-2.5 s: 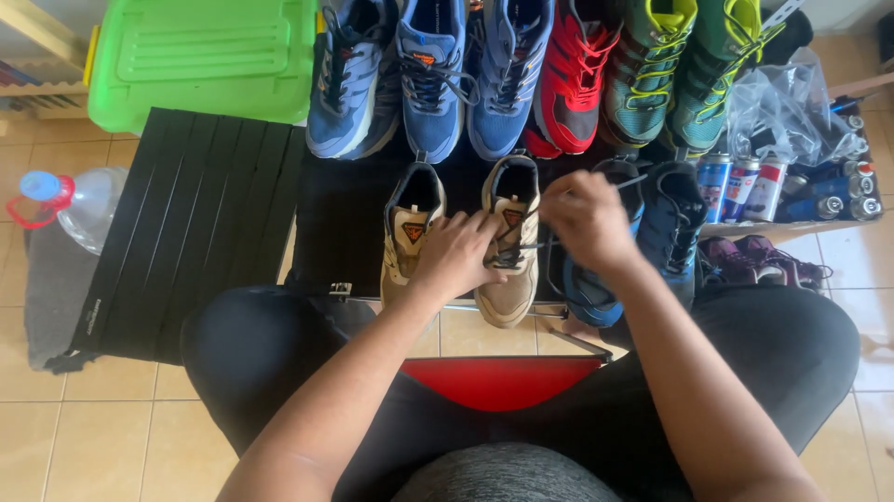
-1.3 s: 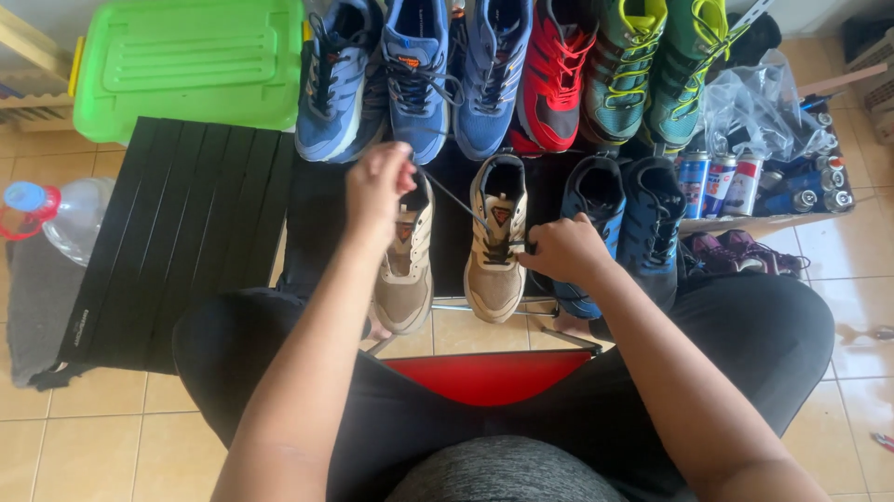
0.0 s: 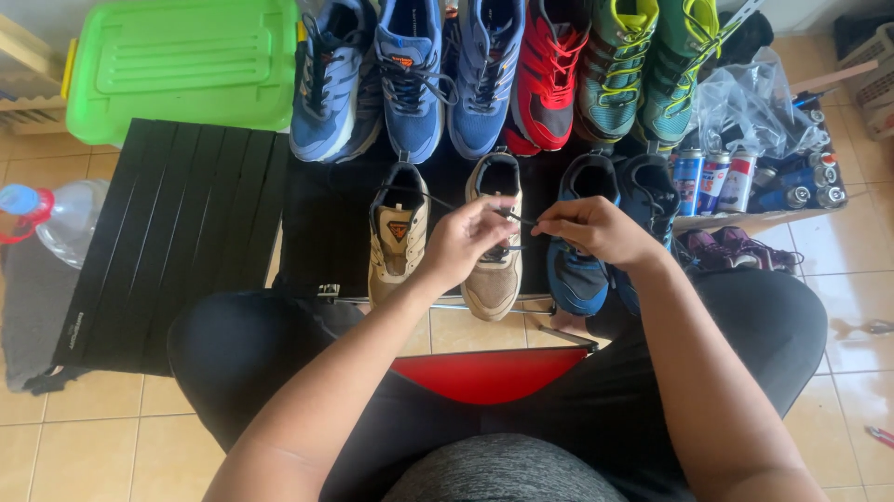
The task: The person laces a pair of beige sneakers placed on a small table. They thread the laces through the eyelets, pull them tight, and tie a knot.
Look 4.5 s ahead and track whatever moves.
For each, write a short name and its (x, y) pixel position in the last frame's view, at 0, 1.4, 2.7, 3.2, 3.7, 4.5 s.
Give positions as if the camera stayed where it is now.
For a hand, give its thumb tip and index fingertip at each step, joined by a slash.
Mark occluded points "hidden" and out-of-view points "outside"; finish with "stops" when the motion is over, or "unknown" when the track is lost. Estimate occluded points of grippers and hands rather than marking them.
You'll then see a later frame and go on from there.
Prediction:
black shoelace: (508, 219) (503, 246) (498, 242) (503, 230) (465, 210) (501, 197)
left hand: (515, 232)/(516, 206) (499, 237)/(496, 232) (478, 205)/(485, 197) (490, 214)/(488, 219) (357, 150)/(359, 155) (460, 197)/(462, 190)
right hand: (547, 228)/(534, 231) (516, 240)/(524, 243) (518, 233)/(515, 228) (518, 233)/(516, 229) (522, 231)/(520, 228) (565, 184)/(556, 184)

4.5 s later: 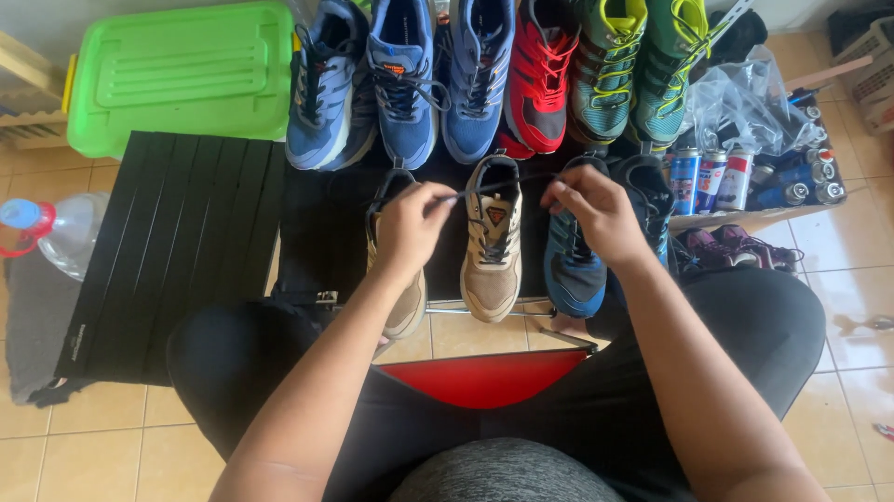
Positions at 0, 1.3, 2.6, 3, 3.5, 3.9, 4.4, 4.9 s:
black shoelace: (494, 202) (493, 225) (518, 224) (510, 234) (506, 238) (506, 237) (480, 207) (510, 238)
left hand: (453, 203)/(456, 196) (481, 221)/(482, 213) (534, 204)/(536, 198) (513, 211)/(510, 209) (506, 226)/(503, 219) (504, 225)/(501, 222) (353, 135)/(350, 126) (511, 228)/(506, 222)
right hand: (557, 187)/(549, 187) (605, 185)/(600, 198) (539, 220)/(533, 200) (527, 219)/(525, 222) (525, 232)/(525, 233) (519, 230)/(512, 197) (529, 214)/(523, 212) (524, 221)/(520, 215)

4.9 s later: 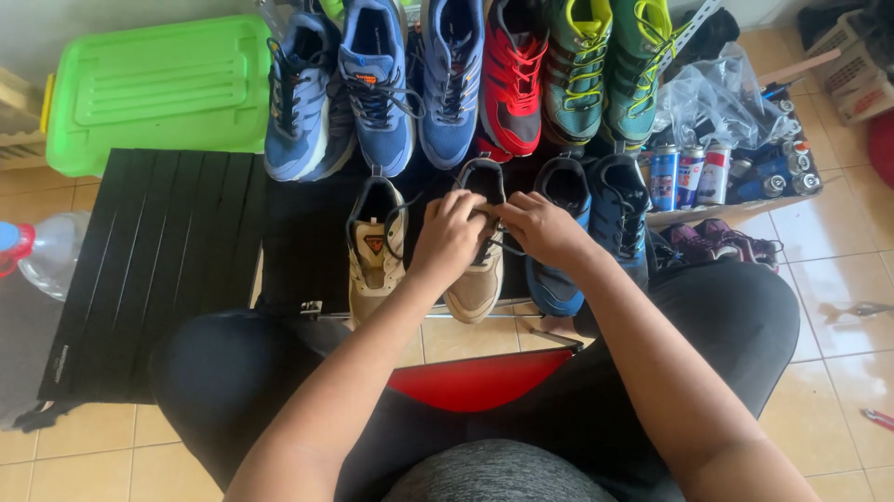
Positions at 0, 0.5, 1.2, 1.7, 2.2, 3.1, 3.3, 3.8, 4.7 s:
black shoelace: (487, 241) (478, 241) (464, 225) (447, 223) (460, 239) (467, 244) (468, 245) (475, 232) (476, 230)
left hand: (488, 232)/(483, 225) (469, 214)/(461, 219) (406, 197)/(398, 201) (363, 146)/(369, 169) (357, 164)/(344, 126) (452, 218)/(451, 215) (454, 218)/(469, 186) (460, 219)/(453, 208) (462, 236)/(467, 229)
right hand: (500, 224)/(496, 218) (493, 227)/(490, 221) (502, 222)/(496, 223) (460, 253)/(459, 240) (467, 233)/(465, 230) (467, 224)/(465, 213) (469, 220)/(470, 212) (679, 115)/(678, 125) (475, 242)/(491, 240)

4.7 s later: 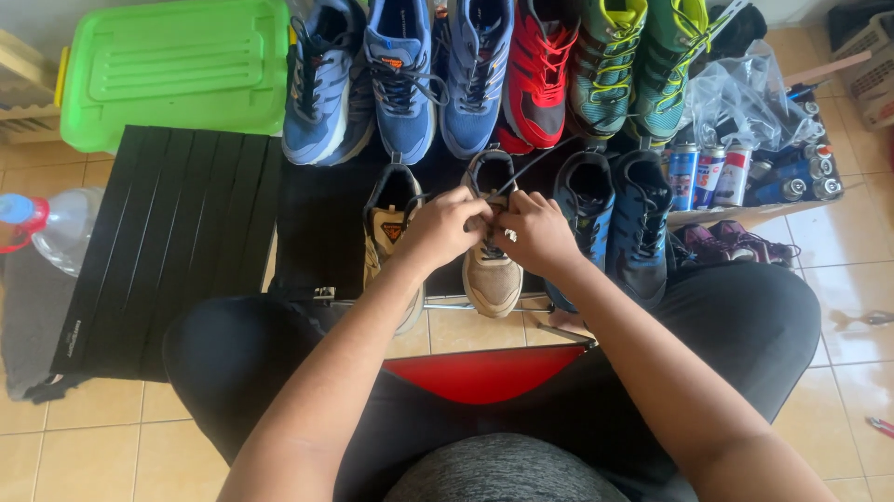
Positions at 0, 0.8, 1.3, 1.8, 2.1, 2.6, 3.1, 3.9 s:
black shoelace: (496, 223) (493, 226) (492, 230) (496, 198) (477, 233) (484, 237) (463, 248) (483, 238)
left hand: (482, 228)/(487, 222) (478, 243)/(483, 245) (486, 244)/(488, 231) (407, 166)/(410, 175) (278, 101)/(293, 120) (482, 228)/(485, 245) (362, 164)/(389, 172) (464, 230)/(466, 217)
right hand: (493, 236)/(510, 234) (497, 242)/(502, 234) (496, 251)/(495, 241) (565, 213)/(568, 224) (530, 262)/(532, 276) (479, 251)/(475, 254) (487, 267)/(485, 279) (488, 217)/(478, 209)

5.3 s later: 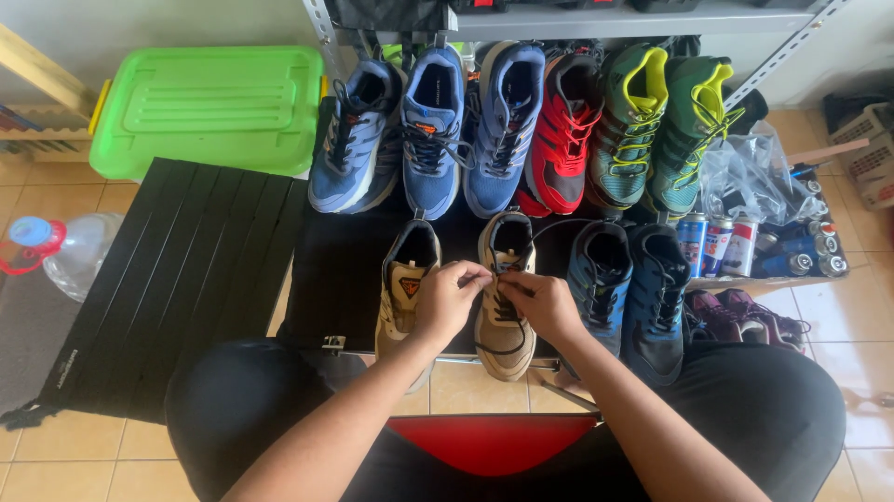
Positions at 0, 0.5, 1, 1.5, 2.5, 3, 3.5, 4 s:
black shoelace: (503, 296) (503, 298) (502, 300) (508, 302) (507, 296) (531, 290) (514, 292) (528, 290)
left hand: (491, 275)/(490, 274) (488, 283)/(481, 277) (485, 284)/(492, 259) (497, 294)/(508, 271) (477, 278)/(497, 261) (474, 271)/(487, 267) (476, 282)/(498, 272) (488, 298)/(500, 287)
right hand: (505, 287)/(502, 275) (503, 288)/(500, 278) (504, 285)/(501, 278) (503, 290)/(499, 283) (518, 287)/(529, 291) (645, 234)/(650, 238) (532, 297)/(532, 295) (598, 279)/(595, 286)

